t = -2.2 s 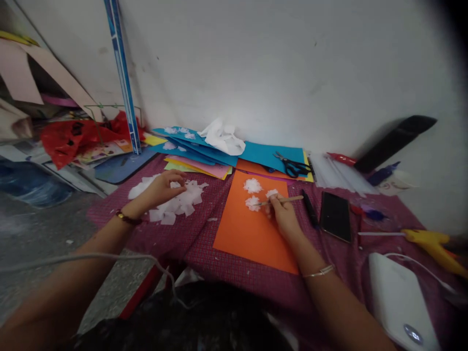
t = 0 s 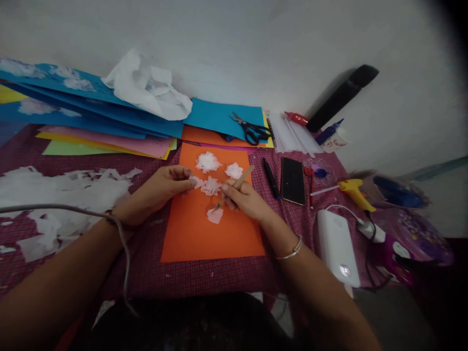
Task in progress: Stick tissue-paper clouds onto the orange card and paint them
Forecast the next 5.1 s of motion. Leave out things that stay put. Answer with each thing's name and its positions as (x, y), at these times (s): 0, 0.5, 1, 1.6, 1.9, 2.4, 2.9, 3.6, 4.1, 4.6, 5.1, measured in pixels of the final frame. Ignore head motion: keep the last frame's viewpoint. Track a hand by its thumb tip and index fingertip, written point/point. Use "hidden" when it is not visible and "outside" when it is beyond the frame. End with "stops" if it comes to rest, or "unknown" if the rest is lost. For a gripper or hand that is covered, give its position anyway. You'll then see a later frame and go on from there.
metal tweezers: (235, 186) (236, 186) (243, 178) (240, 179) (241, 179) (241, 180) (240, 181) (238, 182) (238, 181) (236, 183) (228, 190)
small white tissue square: (196, 182) (199, 193) (202, 214) (203, 188) (213, 196) (214, 186) hidden hidden hidden hidden hidden
small white tissue square: (215, 215) (215, 215) (215, 215) (215, 215) (215, 215) (215, 215) (216, 212) (192, 177) (201, 190) (205, 188) (200, 184)
left hand: (199, 184)/(193, 183) (201, 194)/(198, 196) (205, 213)/(203, 219) (204, 188)/(197, 187) (214, 194)/(209, 196) (211, 189)/(209, 188) (210, 216)/(213, 217) (194, 183)/(190, 179) (202, 189)/(200, 192) (209, 187)/(203, 186) (202, 181)/(201, 183)
right hand: (221, 184)/(226, 200) (221, 189)/(227, 199) (228, 175)/(230, 186) (226, 174)/(228, 185) (227, 173)/(230, 184) (226, 174)/(228, 188) (225, 177)/(227, 188) (221, 180)/(223, 190) (224, 175)/(226, 185) (221, 179)/(224, 190) (217, 188)/(217, 196)

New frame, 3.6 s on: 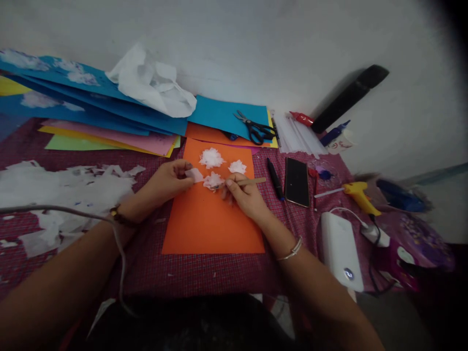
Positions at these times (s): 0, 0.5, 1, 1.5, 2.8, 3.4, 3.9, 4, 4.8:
metal tweezers: (242, 182) (242, 181) (240, 183) (232, 190) (245, 183) (235, 188) (245, 183) (238, 185) (240, 186)
small white tissue square: (196, 175) (206, 190) (210, 188) (204, 184) hidden hidden hidden hidden hidden
small white tissue square: hidden hidden hidden hidden (183, 174) (202, 186) (197, 180) (200, 183) (211, 187)
left hand: (198, 181)/(193, 177) (206, 188)/(203, 191) (212, 186)/(206, 185) (206, 180)/(205, 182) (180, 172)/(179, 176) (204, 184)/(199, 185) (198, 177)/(195, 179) (201, 181)/(198, 181) (213, 188)/(209, 182)
right hand: (226, 179)/(226, 189) (229, 175)/(230, 185) (226, 178)/(228, 189) (221, 188)/(221, 196) (227, 179)/(229, 192) (223, 185)/(221, 194) (230, 178)/(229, 189) (225, 180)/(224, 190) (226, 181)/(225, 191)

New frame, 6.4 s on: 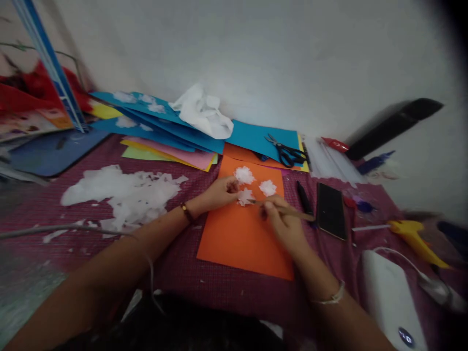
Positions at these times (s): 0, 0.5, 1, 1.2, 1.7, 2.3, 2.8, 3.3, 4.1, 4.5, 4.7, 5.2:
metal tweezers: (282, 210) (279, 205) (272, 206) (268, 207) (271, 202) (262, 209) (274, 209) (275, 206) (285, 198) (280, 200) (274, 201) (291, 200)
small white tissue square: hidden hidden (222, 180) (235, 190) (236, 203) (237, 197) hidden hidden hidden hidden hidden hidden
small white tissue square: hidden hidden hidden hidden hidden hidden hidden hidden (247, 210) (252, 203) (252, 201) hidden
left hand: (240, 195)/(237, 193) (182, 179)/(177, 179) (224, 180)/(218, 186) (235, 190)/(235, 190) (236, 200)/(234, 203) (237, 192)/(236, 196) (230, 189)/(232, 190) unknown
right hand: (263, 204)/(259, 212) (264, 198)/(262, 210) (258, 200)/(258, 213) (254, 201)/(252, 212) (260, 196)/(257, 204) (250, 205)/(247, 211) (258, 203)/(255, 212) (259, 199)/(257, 210) (269, 195)/(272, 208) (265, 196)/(266, 208) (262, 198)/(261, 208) (273, 193)/(271, 208)

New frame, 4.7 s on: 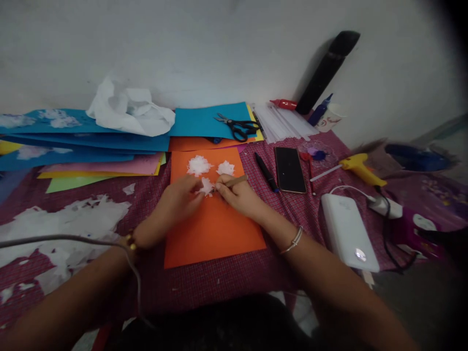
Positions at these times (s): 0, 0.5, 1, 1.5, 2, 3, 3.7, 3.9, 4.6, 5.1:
metal tweezers: (229, 183) (242, 177) (234, 181) (232, 183) (231, 181) (227, 189) (238, 181) stops
small white tissue scrap: (129, 189) (129, 189) (156, 185) (187, 180) (204, 197) (203, 192) hidden hidden hidden hidden
left hand: (203, 194)/(203, 194) (196, 217)/(197, 222) unknown
right hand: (216, 184)/(219, 194) (223, 177)/(228, 191) (216, 180)/(223, 194) (212, 183)/(218, 193) (216, 177)/(220, 189) (213, 188)/(217, 198) (221, 179)/(225, 193) (219, 179)/(224, 193) stops

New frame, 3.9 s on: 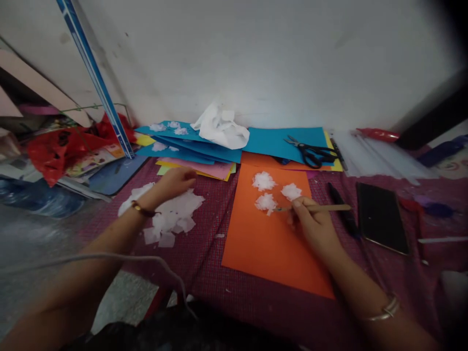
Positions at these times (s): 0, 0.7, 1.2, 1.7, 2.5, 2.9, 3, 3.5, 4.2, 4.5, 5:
metal tweezers: (313, 209) (313, 209) (311, 209) (311, 209) (300, 212) (298, 212) (311, 208) (301, 212) (296, 215) (290, 219) (308, 211)
small white tissue square: hidden hidden (194, 177) (253, 205) (258, 211) (257, 210) (256, 209) (256, 211) (262, 210) (264, 209) hidden
left hand: (195, 182)/(198, 182) (196, 177)/(192, 178) (196, 179)/(192, 180) (253, 205)/(248, 207) (259, 209)/(253, 212) (259, 208)/(253, 211) (259, 209)/(253, 211) (259, 209)/(254, 213) (265, 209)/(258, 211) (265, 211)/(259, 208) (259, 198)/(254, 198)
right hand: (292, 201)/(292, 215) (292, 201)/(293, 216) (291, 202)/(292, 216) (291, 202)/(291, 214) (284, 205)/(286, 218) (284, 205)/(282, 214) (292, 200)/(289, 211) (284, 205)/(282, 216) (280, 209)/(280, 219) (276, 211)/(275, 220) (289, 202)/(288, 215)

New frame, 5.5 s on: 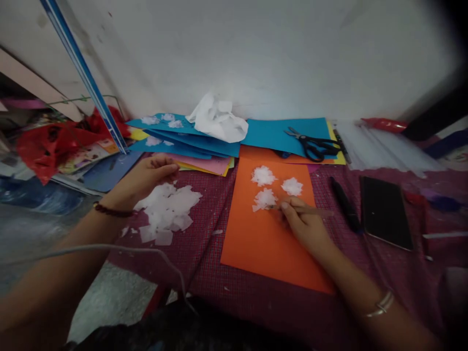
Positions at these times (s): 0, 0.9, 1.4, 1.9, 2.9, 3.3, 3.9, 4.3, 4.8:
metal tweezers: (301, 210) (310, 211) (300, 210) (300, 213) (302, 216) (290, 204) (297, 214) (286, 222) (308, 214)
small white tissue strip: hidden hidden (234, 189) (266, 210) (246, 187) (258, 204) (263, 204) (262, 200) hidden
left hand: (181, 168)/(177, 172) (196, 189)/(181, 193) (235, 192)/(231, 190) (264, 214)/(261, 211) (250, 188)/(241, 191) (257, 204)/(255, 204) (258, 201)/(257, 204) (248, 199)/(250, 202) (217, 184)/(219, 182)
right hand: (282, 204)/(282, 216) (287, 202)/(286, 215) (283, 204)/(282, 217) (278, 207)/(277, 217) (280, 204)/(280, 217) (281, 200)/(277, 208) (278, 205)/(277, 215) (272, 213)/(271, 219) (285, 202)/(284, 215)

